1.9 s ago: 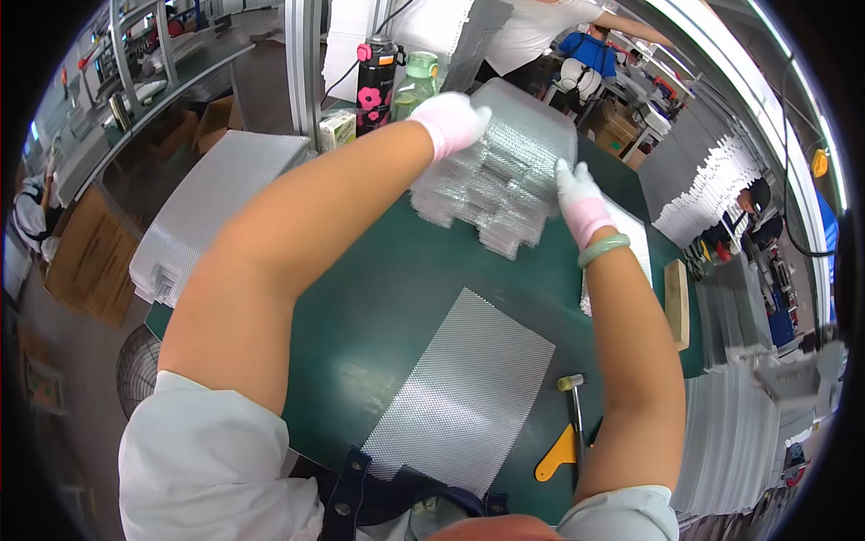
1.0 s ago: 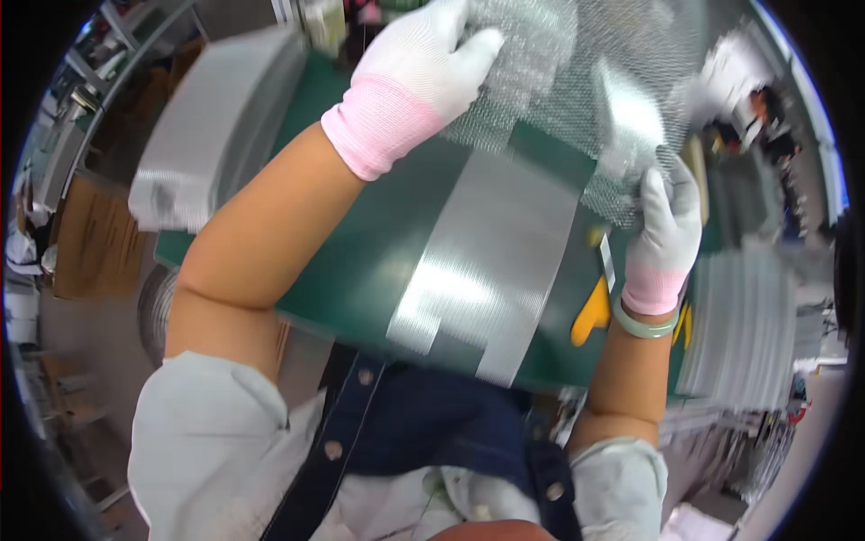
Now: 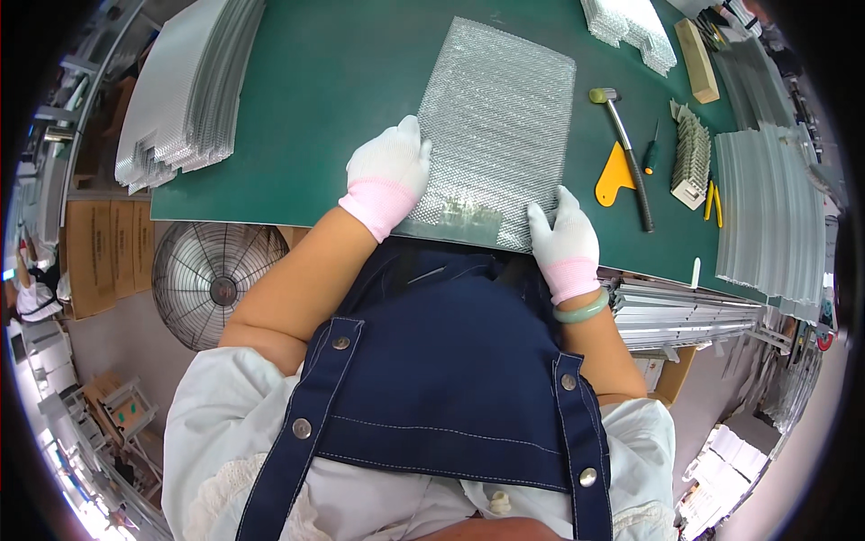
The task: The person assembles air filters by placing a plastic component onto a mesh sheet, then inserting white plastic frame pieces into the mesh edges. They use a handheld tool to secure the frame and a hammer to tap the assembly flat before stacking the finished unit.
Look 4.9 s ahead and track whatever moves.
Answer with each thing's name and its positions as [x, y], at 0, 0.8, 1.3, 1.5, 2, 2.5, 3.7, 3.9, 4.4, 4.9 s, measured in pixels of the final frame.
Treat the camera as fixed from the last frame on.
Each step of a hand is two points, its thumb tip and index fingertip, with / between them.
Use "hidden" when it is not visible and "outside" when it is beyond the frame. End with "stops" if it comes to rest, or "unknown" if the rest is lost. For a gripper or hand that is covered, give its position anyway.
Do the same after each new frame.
layered silver mesh pad: [495, 133] [492, 118] [495, 121] [494, 111] [500, 100] stops
notched silver mesh sheet: hidden hidden hidden hidden hidden hidden [661, 23] [672, 92] [686, 67] [693, 42]
left hand: [426, 144]/[410, 130] [428, 146]/[441, 111] [457, 141]/[450, 117] [455, 144]/[456, 107] [451, 151]/[462, 111] [454, 145]/[463, 108] [546, 154]/[543, 83] [675, 112]/[678, 107] [634, 64]/[611, 27] [659, 41]/outside
right hand: [533, 208]/[561, 189] [525, 205]/[544, 165] [532, 191]/[556, 146] [558, 136]/[561, 138] [602, 2]/[616, 14] [596, 6]/[624, 4] [775, 147]/[766, 137] [692, 229]/[721, 213] [707, 164]/[724, 154] [720, 133]/[730, 120]

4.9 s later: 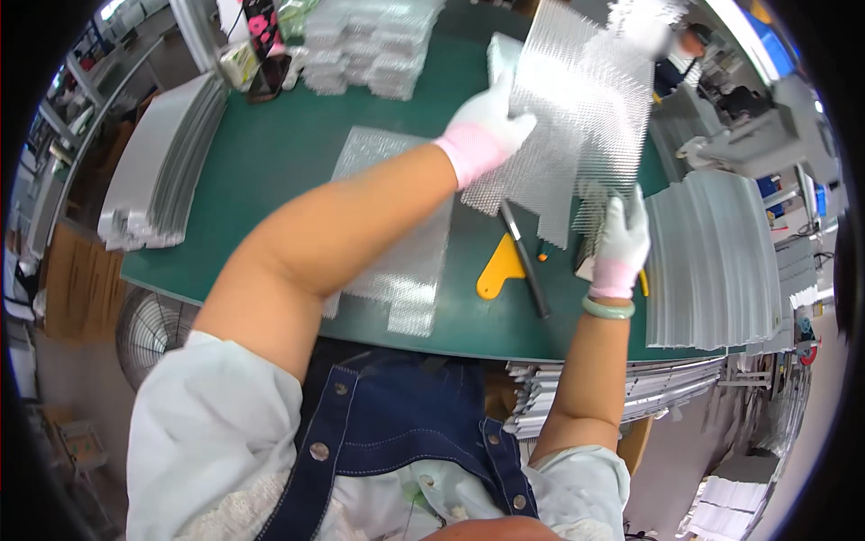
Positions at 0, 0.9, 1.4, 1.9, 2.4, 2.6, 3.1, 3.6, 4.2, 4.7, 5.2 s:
notched silver mesh sheet: [578, 111] [394, 230] [390, 228] [388, 227] [387, 229] [378, 229] [370, 243] [370, 267] [373, 260] stops
gray-green plastic latch: hidden hidden hidden hidden hidden hidden hidden [575, 334] [380, 393] [375, 355] [370, 351]
left hand: [536, 122]/[507, 72] [351, 242]/[321, 200] [349, 242]/[320, 207] [342, 243]/[307, 214] [345, 283]/[313, 248] [345, 290]/[332, 278] [338, 345]/[334, 316] [310, 340]/[332, 355] [329, 320]/[345, 327] [334, 325]/[342, 323] [330, 331]/[352, 322]
right hand: [617, 201]/[632, 183] [424, 294]/[462, 271] [424, 292]/[459, 269] [431, 292]/[472, 271] [421, 294]/[457, 272] [413, 304]/[427, 296] [473, 278]/[474, 270] [579, 362]/[579, 327] [378, 406]/[383, 387] [377, 355]/[374, 347] [375, 351]/[370, 352]

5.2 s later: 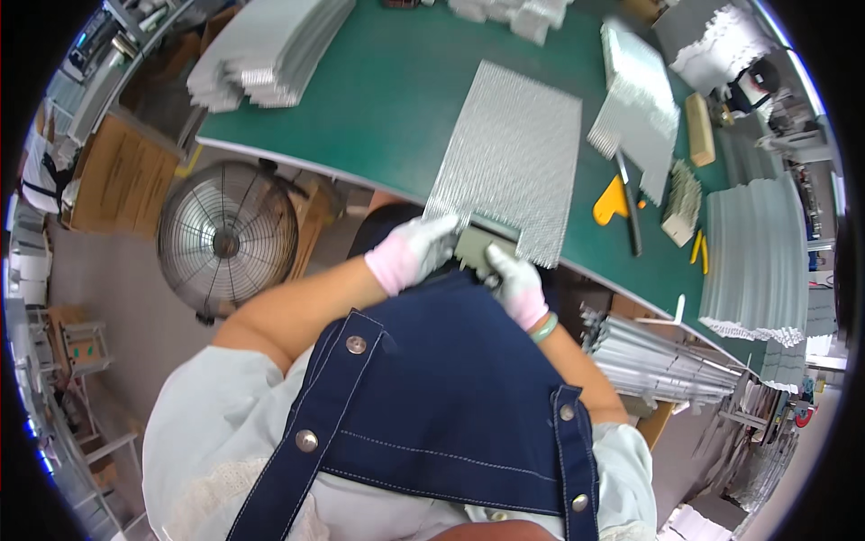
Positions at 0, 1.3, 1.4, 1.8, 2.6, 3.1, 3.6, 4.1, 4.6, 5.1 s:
notched silver mesh sheet: [511, 158] [509, 162] [509, 162] [512, 159] [520, 164] [515, 165] [512, 158] [515, 153] [515, 151] [509, 177]
gray-green plastic latch: [484, 249] [488, 242] [488, 242] [489, 245] [501, 238] [513, 240] [518, 243] [520, 247] [519, 241] [512, 261]
left hand: [454, 219]/[473, 216] [464, 231]/[464, 238] [468, 235]/[463, 243] [464, 235]/[465, 243] [503, 204]/[531, 176] [513, 210]/[530, 176] [517, 222]/[533, 183] [532, 225]/[543, 177] [525, 218]/[543, 176] [516, 230]/[540, 196]
right hand: [491, 249]/[483, 251] [492, 242]/[483, 245] [500, 241]/[487, 244] [535, 242]/[513, 237] [509, 237]/[486, 251] [521, 240]/[502, 248] [525, 243]/[509, 251] [525, 245]/[510, 241] [525, 235]/[512, 234] [517, 259]/[504, 257]

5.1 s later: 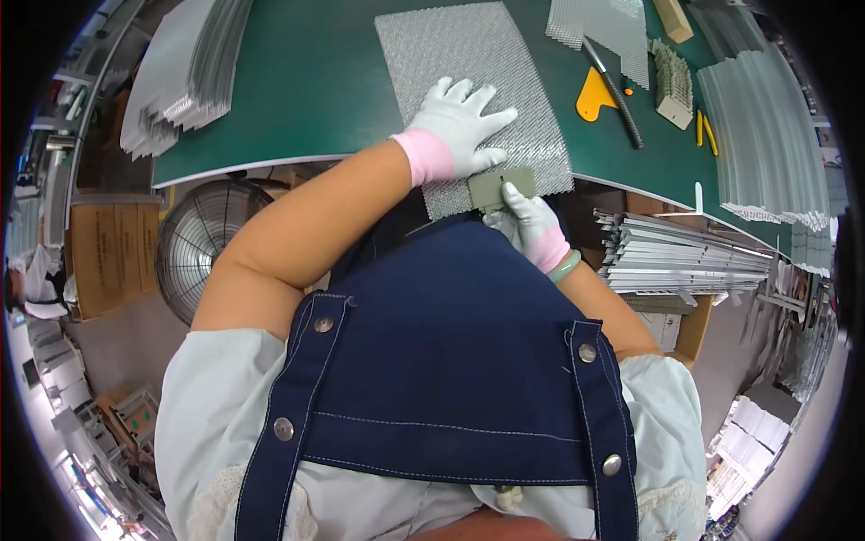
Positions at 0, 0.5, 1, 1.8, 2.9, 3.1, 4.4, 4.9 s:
notched silver mesh sheet: [473, 100] [483, 94] [472, 78] stops
gray-green plastic latch: [501, 188] [498, 177] [479, 150] stops
white bendable frame strip: hidden hidden hidden [659, 221] [438, 196] [446, 165] [515, 231] [456, 270]
left hand: [497, 153]/[511, 111] [496, 145]/[514, 98] [453, 175]/[460, 105] [560, 139]/[599, 169] [84, 170]/[117, 128] [80, 202]/[100, 159] [186, 36]/[225, 11] outside/[395, 6]
right hand: [507, 184]/[493, 185] [504, 188]/[485, 195] [633, 278]/[622, 294] [650, 228]/[630, 207] [789, 247]/[785, 209] [786, 235]/[778, 202] [772, 207]/[771, 176] [741, 255]/[743, 202]

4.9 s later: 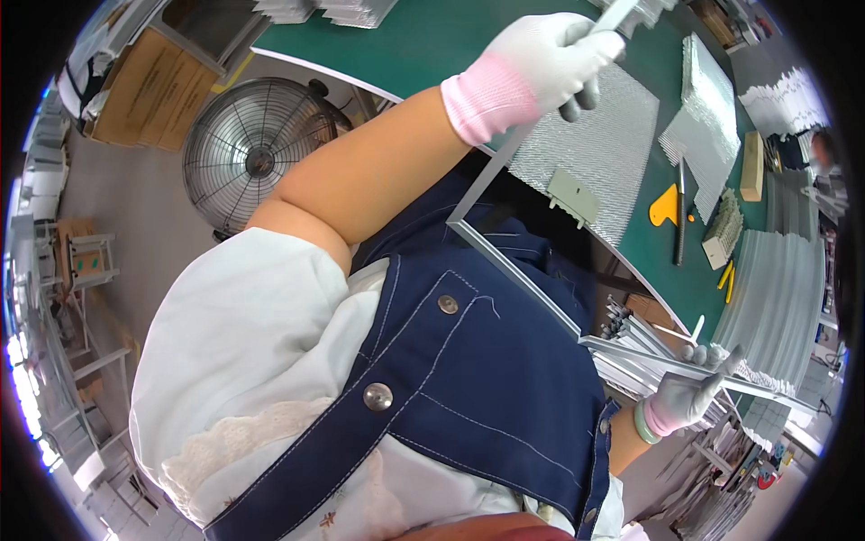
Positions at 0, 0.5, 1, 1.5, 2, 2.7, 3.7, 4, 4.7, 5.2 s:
notched silver mesh sheet: [597, 146] [597, 146] [597, 146] [597, 146] [597, 146] [597, 146] [630, 124] [632, 123] [617, 118] [571, 135]
gray-green plastic latch: [573, 197] [573, 197] [573, 197] [573, 197] [573, 197] [573, 197] [616, 206] [617, 202] [602, 195] [545, 209]
white bendable frame strip: [516, 280] [524, 280] [531, 261] [521, 257] [523, 242] [529, 233] [594, 235] [592, 237] [578, 234] [535, 262]
left hand: [612, 33]/[612, 62] [520, 157]/[511, 130] [494, 171]/[473, 165] [489, 182]/[483, 189] [499, 174]/[492, 189] [489, 146]/[477, 169] [624, 148]/[586, 166] [622, 151]/[587, 173] [598, 151]/[554, 172] [487, 186]/[472, 165]
right hand: [721, 379]/[738, 342] [614, 250]/[651, 221] [602, 218]/[617, 205] [592, 253]/[597, 247] [601, 240]/[601, 236] [606, 240]/[605, 237] [630, 236]/[621, 233] [627, 240]/[619, 237] [629, 242]/[622, 237] [605, 252]/[620, 242]

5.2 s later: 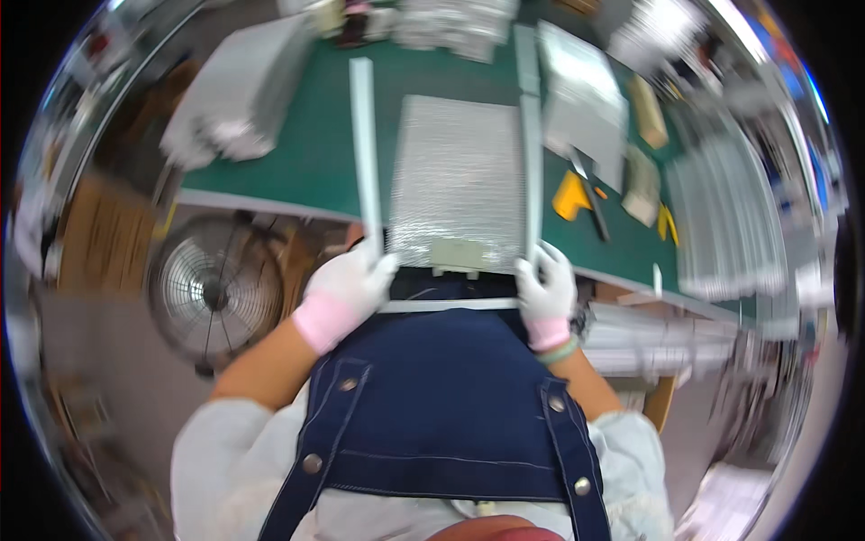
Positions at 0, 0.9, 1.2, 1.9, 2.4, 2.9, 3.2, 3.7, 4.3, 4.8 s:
white bendable frame strip: [449, 304] [640, 431] [608, 432] [636, 441] [636, 441] hidden hidden hidden hidden hidden
white bendable frame strip: hidden hidden hidden hidden [645, 351] [547, 308] [476, 335] [444, 295] [440, 308] [427, 311]
left hand: [393, 259]/[378, 246] [610, 446]/[636, 412] [588, 399]/[602, 376] [459, 221]/[458, 195] [455, 240]/[460, 213] [385, 128]/[422, 153] [414, 181]/[411, 165] [388, 255]/[377, 263] [385, 261]/[389, 268] [385, 264]/[384, 273]
right hand: [522, 264]/[533, 249] [616, 421]/[619, 416] [600, 463]/[599, 472] [623, 352]/[619, 369] [646, 339]/[643, 341] [674, 342]/[663, 327] [602, 329]/[645, 266] [510, 238]/[526, 242] [511, 276]/[507, 278] [509, 276]/[503, 281]

